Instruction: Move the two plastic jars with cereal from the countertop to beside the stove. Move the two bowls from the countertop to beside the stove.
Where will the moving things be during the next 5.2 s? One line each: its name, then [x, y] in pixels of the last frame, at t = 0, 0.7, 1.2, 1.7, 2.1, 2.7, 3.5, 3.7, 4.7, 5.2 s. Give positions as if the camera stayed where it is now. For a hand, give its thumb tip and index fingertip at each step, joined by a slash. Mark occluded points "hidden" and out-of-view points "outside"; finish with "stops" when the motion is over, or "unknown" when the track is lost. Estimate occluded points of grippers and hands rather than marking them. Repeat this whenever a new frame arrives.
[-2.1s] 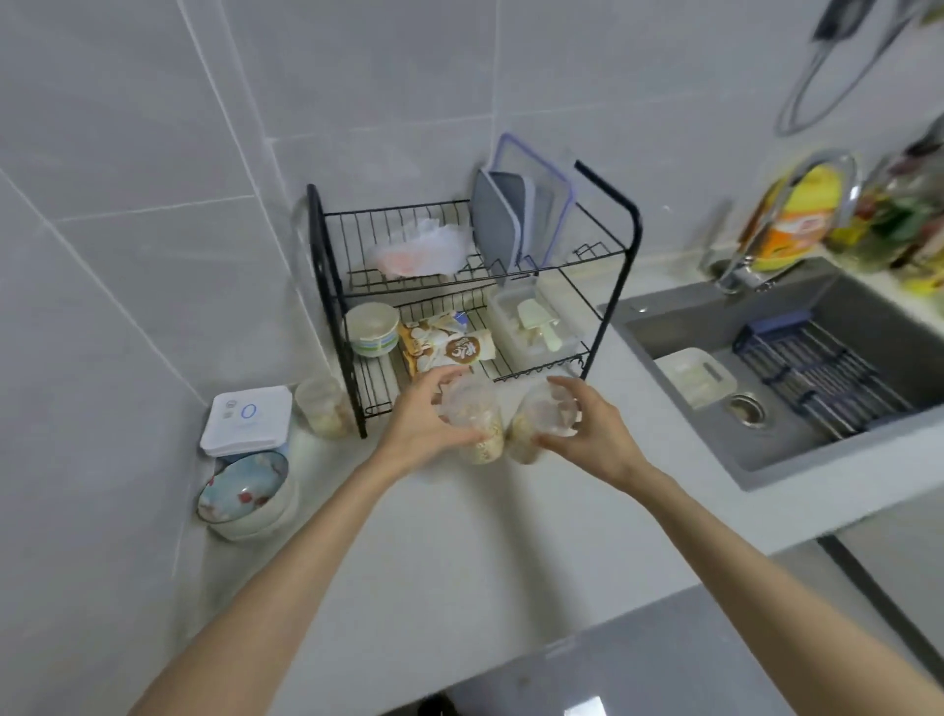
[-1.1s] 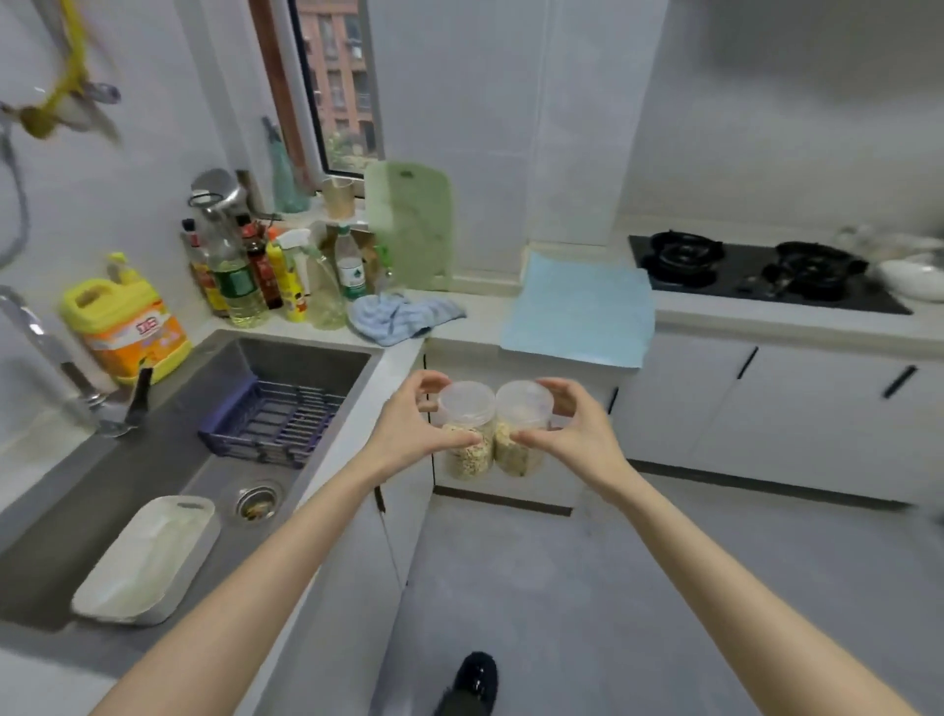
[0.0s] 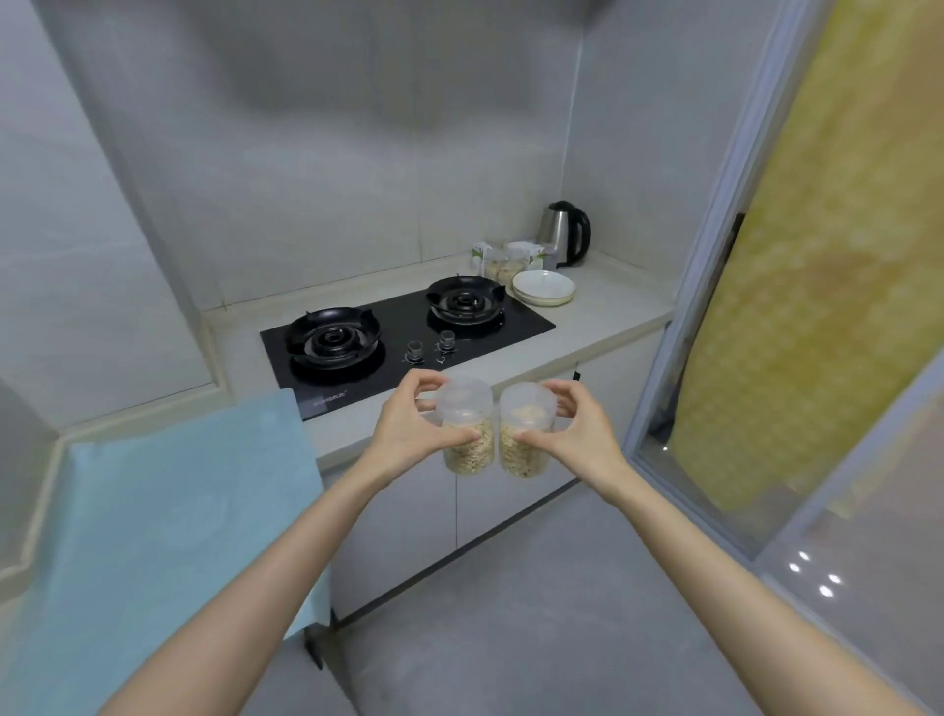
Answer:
clear plastic cereal jar: [466, 425] [558, 281] [575, 239] [582, 237] [573, 248] [567, 249] [571, 249] [571, 249] hidden hidden
clear plastic cereal jar: [525, 428] [605, 280] [615, 248] [612, 234] [601, 234] [601, 235] [615, 221] hidden hidden hidden
left hand: [480, 434]/[451, 383] [565, 289]/[551, 263] [581, 248]/[568, 231] [592, 244]/[578, 239] [580, 255]/[564, 246] [573, 255]/[557, 247] [526, 257]/[514, 251] [512, 282]/[496, 277] outside unknown
right hand: [511, 434]/[540, 384] [595, 291]/[613, 270] [609, 258]/[625, 244] [604, 249]/[612, 238] [596, 253]/[600, 242] [596, 252]/[595, 241] [545, 252]/[536, 249] [528, 272]/[518, 268] outside unknown

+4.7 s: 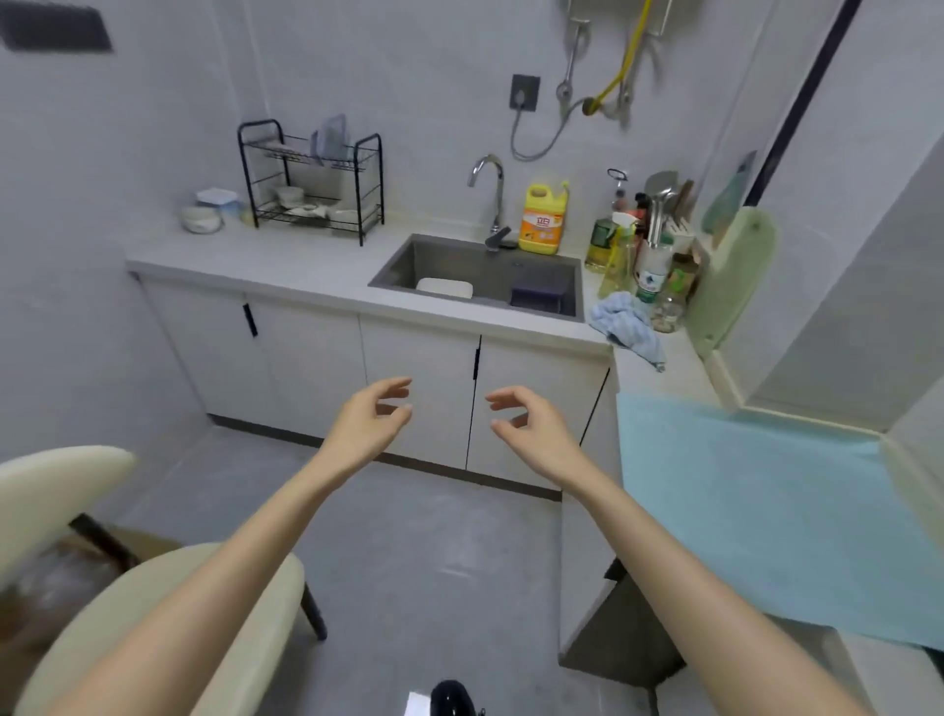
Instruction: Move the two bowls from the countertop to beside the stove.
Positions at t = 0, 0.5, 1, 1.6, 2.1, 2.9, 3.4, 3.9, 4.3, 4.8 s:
stacked bowls with blue floral interior: [201, 219] [201, 219] [201, 219] [201, 219] [201, 219] [203, 218] [242, 210] [328, 223] [402, 250] [531, 324]
left hand: [408, 401]/[410, 372] [301, 271]/[296, 256] [214, 218]/[209, 210] [170, 195]/[167, 198] [165, 203]/[170, 214] [186, 206]/[191, 213] [224, 198]/[229, 206] [312, 204]/[319, 219] [386, 215]/[407, 248] [533, 300]/[538, 322]
right hand: [496, 422]/[487, 400] [376, 277]/[367, 265] [281, 220]/[274, 212] [220, 197]/[220, 195] [214, 202]/[218, 207] [210, 208]/[207, 210] [246, 202]/[251, 206] [329, 220]/[336, 223] [405, 255]/[412, 261] [524, 332]/[530, 338]

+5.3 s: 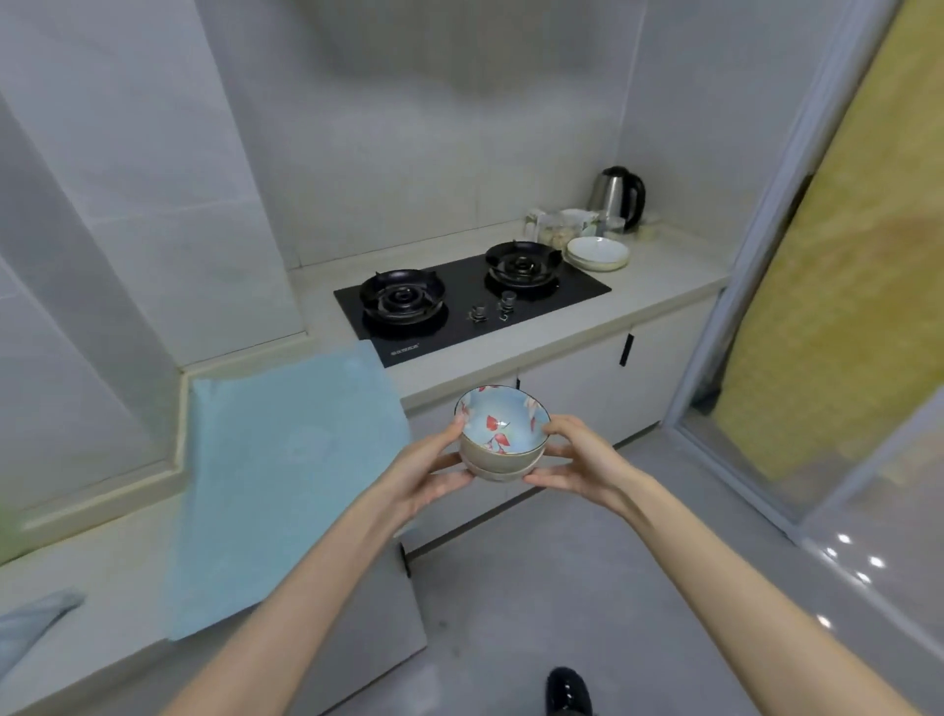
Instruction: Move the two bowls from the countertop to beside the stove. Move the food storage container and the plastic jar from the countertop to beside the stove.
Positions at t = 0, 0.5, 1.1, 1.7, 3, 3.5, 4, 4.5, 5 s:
stacked bowls with blue floral interior: [501, 431] [624, 299] [667, 241] [667, 229] [645, 224] [645, 224] hidden hidden hidden
left hand: [469, 418]/[478, 432] [607, 284]/[606, 301] [659, 222]/[655, 244] [655, 226]/[657, 234] [633, 218]/[630, 222] [603, 222]/[594, 223] [622, 304]/[607, 304] [742, 498]/[717, 513] outside
right hand: [535, 432]/[534, 426] [647, 302]/[647, 303] [681, 247]/[676, 254] [676, 228]/[672, 234] [653, 237]/[651, 240] [611, 224]/[607, 226] [597, 278]/[593, 285] [620, 410]/[620, 427] outside

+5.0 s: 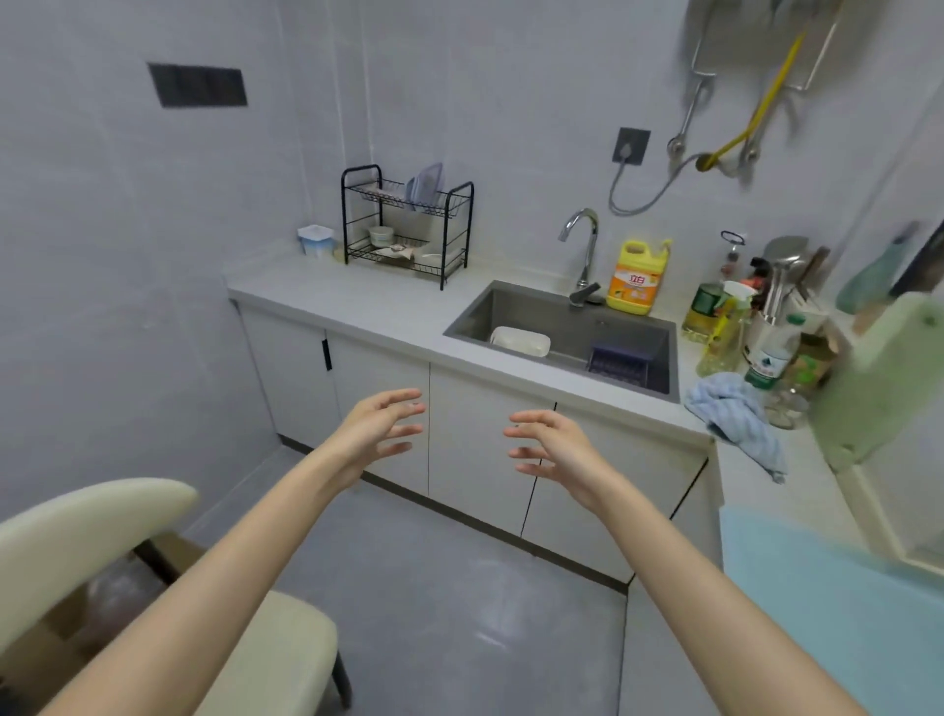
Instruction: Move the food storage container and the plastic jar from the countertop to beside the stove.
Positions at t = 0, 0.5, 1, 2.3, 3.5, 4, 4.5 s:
left hand: [417, 406]/[422, 393] [327, 302]/[331, 296] [289, 236]/[292, 233] [321, 238]/[314, 223] [291, 251]/[298, 236] [296, 252]/[298, 237] [312, 247]/[313, 223]
right hand: [516, 430]/[511, 419] [401, 306]/[399, 303] [351, 238]/[347, 236] [327, 230]/[328, 224] [313, 251]/[326, 244] [314, 248]/[329, 241] [334, 241]/[349, 231]

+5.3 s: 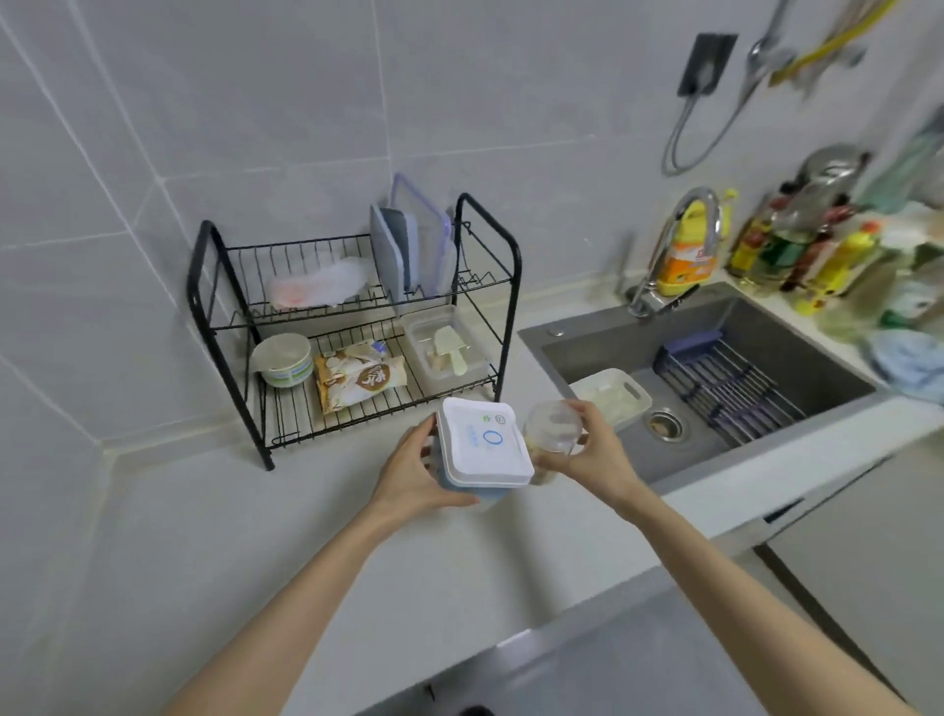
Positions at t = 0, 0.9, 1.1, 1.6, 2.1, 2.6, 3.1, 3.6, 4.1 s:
square food container with white lid: [482, 447] [896, 469] outside outside outside hidden hidden hidden hidden
clear plastic cereal jar: [550, 438] outside outside outside outside hidden hidden hidden hidden
left hand: [480, 505]/[447, 413] [888, 528]/[862, 428] outside outside outside unknown
right hand: [533, 458]/[555, 409] outside outside outside unknown

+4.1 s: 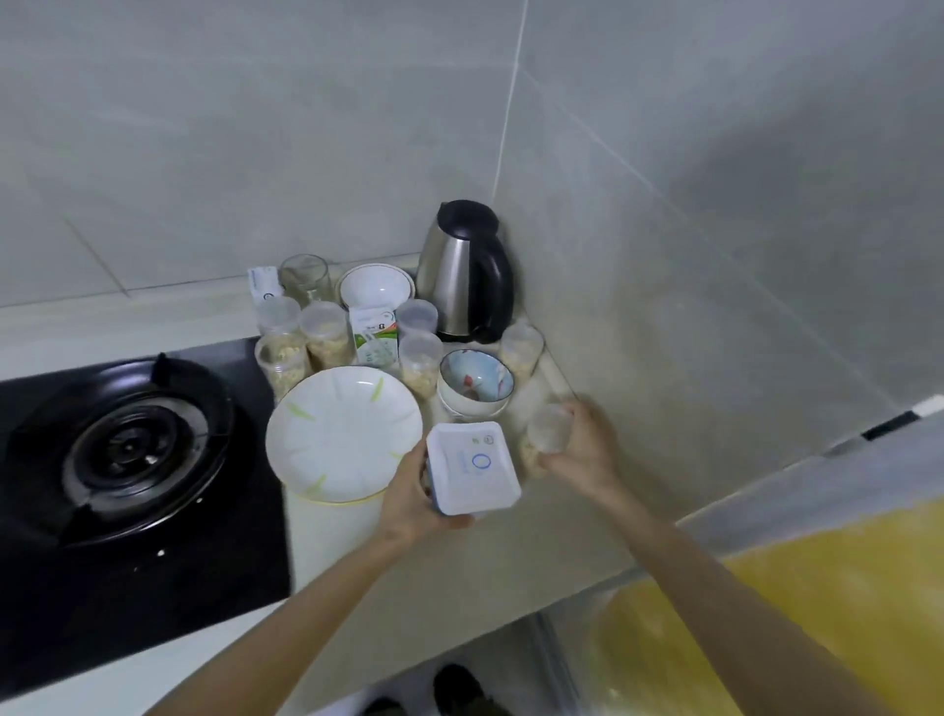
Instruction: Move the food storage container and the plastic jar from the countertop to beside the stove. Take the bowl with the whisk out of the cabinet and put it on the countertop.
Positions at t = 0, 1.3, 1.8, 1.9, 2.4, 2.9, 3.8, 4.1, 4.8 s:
clear plastic cereal jar: [546, 437] [540, 390] [540, 390] [540, 390] hidden hidden hidden hidden hidden
left hand: [481, 522]/[455, 450] [350, 517]/[333, 477] outside outside outside outside outside outside outside
right hand: [533, 462]/[550, 417] [450, 433]/[432, 407] [277, 649]/[241, 621] outside outside outside outside outside outside

